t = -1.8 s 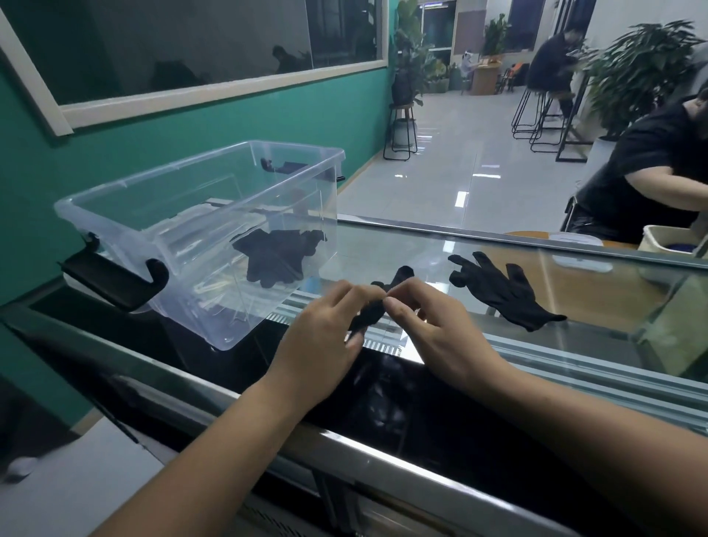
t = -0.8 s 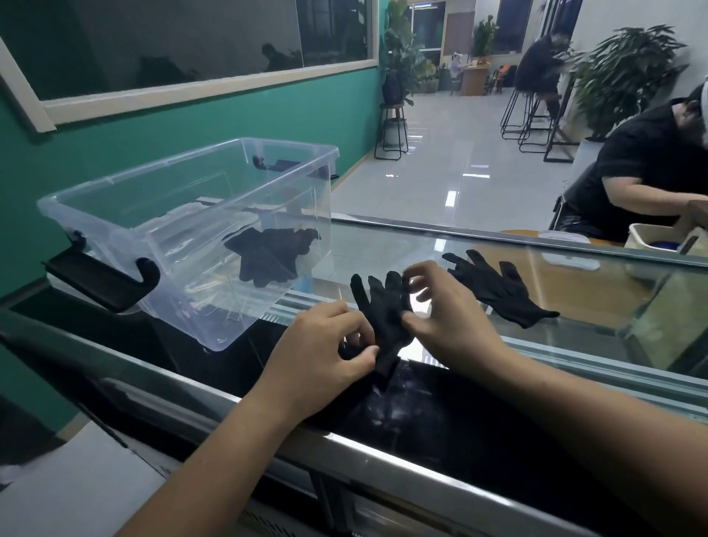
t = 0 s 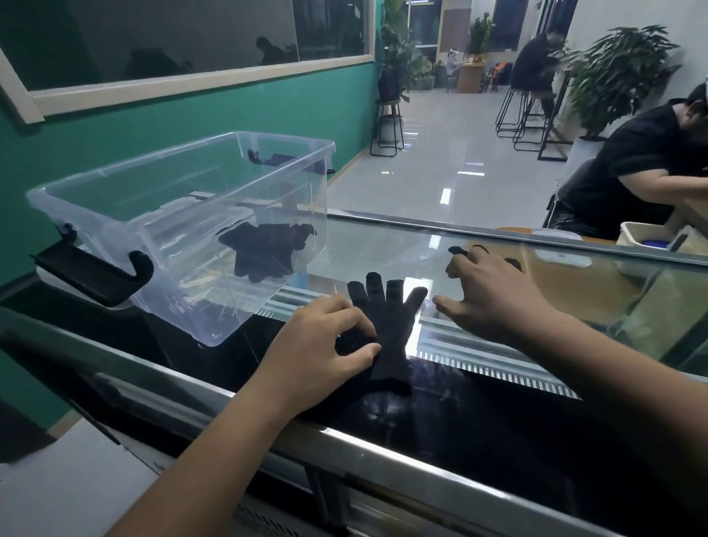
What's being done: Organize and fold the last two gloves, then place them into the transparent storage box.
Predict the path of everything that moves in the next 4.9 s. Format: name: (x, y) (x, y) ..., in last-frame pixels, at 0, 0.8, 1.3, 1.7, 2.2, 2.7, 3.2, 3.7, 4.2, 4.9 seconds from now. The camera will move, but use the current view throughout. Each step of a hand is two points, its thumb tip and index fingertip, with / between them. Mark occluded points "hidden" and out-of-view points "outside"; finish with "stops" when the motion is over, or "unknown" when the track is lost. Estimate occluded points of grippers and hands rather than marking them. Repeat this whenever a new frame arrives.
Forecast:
black glove: (509, 266) (446, 287) (399, 296) (385, 292) (388, 318) (399, 331) (397, 337) stops
left hand: (379, 344)/(372, 337) (358, 316)/(364, 318) (420, 341)/(396, 283) (368, 295)/(373, 282) (382, 360)/(393, 343) (388, 385)/(394, 376) (408, 393)/(390, 380) (358, 275)/(345, 290) (360, 297)/(350, 295) (384, 354)/(380, 342)
right hand: (434, 297)/(453, 278) (439, 258)/(446, 275) (422, 258)/(400, 263) (410, 257)/(380, 287) (420, 242)/(386, 269) (430, 253)/(411, 256) (409, 294)/(403, 258) (410, 284)/(405, 257) (409, 286)/(401, 258) (419, 304)/(412, 282)

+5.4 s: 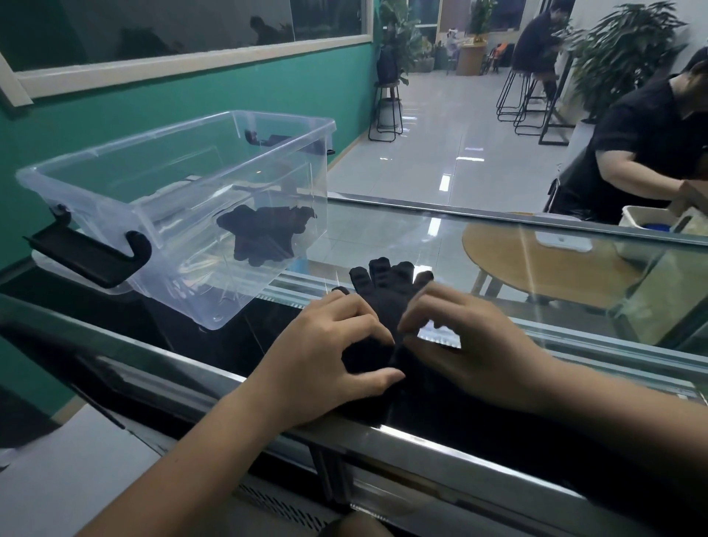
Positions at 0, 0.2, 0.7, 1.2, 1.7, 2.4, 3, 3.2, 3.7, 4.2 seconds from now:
black glove: (385, 321) (390, 315) (387, 308) (386, 308) (385, 302) (385, 317) (386, 314) (387, 315) (384, 323) (389, 327)
black glove: (386, 314) (390, 310) (387, 303) (386, 303) (384, 298) (385, 314) (385, 311) (386, 313) (383, 321) (388, 324)
left hand: (401, 372)/(387, 345) (394, 374)/(389, 349) (381, 339)/(378, 305) (368, 324)/(365, 310) (379, 340)/(379, 316) (365, 315)/(363, 314) (376, 329)/(378, 314) (379, 338)/(378, 313) (360, 310)/(356, 305) (365, 319)/(376, 309)
right hand: (411, 339)/(406, 334) (407, 376)/(396, 348) (402, 334)/(398, 317) (404, 316)/(405, 312) (402, 344)/(392, 323) (402, 316)/(407, 316) (405, 328)/(395, 322) (404, 343)/(393, 322) (405, 316)/(400, 300) (412, 311)/(407, 312)

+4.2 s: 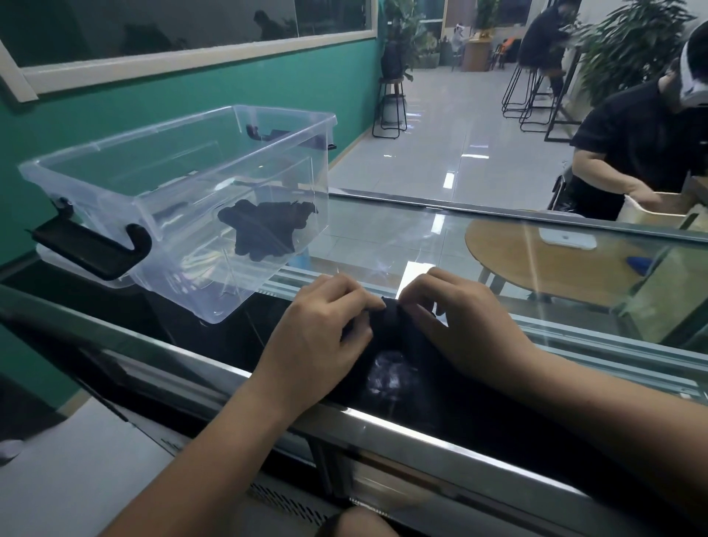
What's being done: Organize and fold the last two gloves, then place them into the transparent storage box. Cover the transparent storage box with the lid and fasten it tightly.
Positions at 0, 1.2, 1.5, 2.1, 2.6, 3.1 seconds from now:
black glove: (387, 321) (302, 178) (224, 119) hidden hidden hidden
black glove: (387, 319) (302, 178) (224, 119) hidden hidden hidden
left hand: (364, 314)/(375, 303) (270, 177)/(293, 146) (200, 113)/(218, 88) (193, 151)/(203, 142) (109, 138)/(104, 128) (86, 152)/(109, 130)
right hand: (411, 306)/(406, 307) (328, 194)/(321, 171) (232, 114)/(238, 109) (232, 132)/(246, 139) (246, 134)/(263, 150) (272, 171)/(280, 167)

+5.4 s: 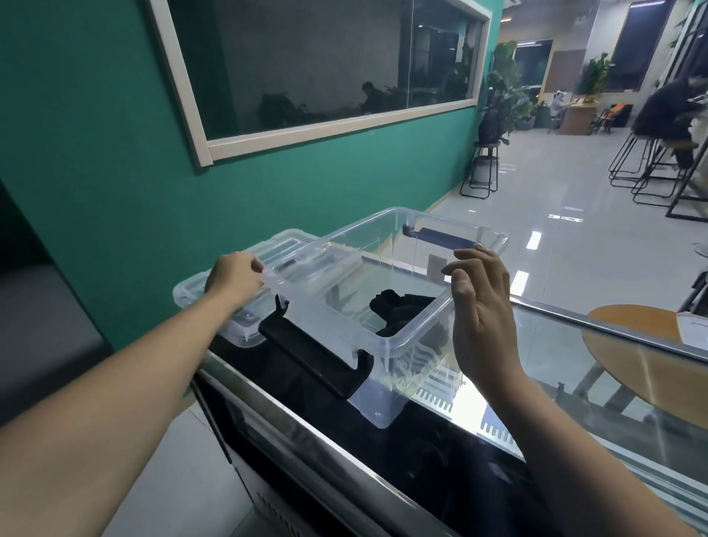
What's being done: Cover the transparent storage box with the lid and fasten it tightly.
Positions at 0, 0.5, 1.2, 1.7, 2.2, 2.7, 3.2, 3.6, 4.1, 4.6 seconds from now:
transparent storage box: (384, 308) (382, 309) (387, 325) (387, 329) (385, 334) (386, 326) (398, 327) (392, 325) stops
transparent lid with black handle: (269, 282) (240, 205) (373, 243) (382, 254) (384, 261) (396, 259) stops
left hand: (266, 275)/(261, 279) (239, 195)/(225, 203) (378, 226)/(360, 233) (390, 240)/(370, 246) (397, 251)/(375, 252) (383, 248)/(382, 242) (368, 231)/(365, 225) (274, 269)/(270, 288) (286, 246)/(296, 255) (298, 257)/(289, 247)
right hand: (466, 273)/(443, 276) (463, 272)/(441, 275) (477, 260)/(495, 227) (467, 258)/(485, 230) (479, 258)/(484, 247) (448, 293)/(466, 288) (477, 283)/(474, 288) (523, 283)/(506, 290) (527, 242)/(510, 247) (490, 263)/(493, 260)

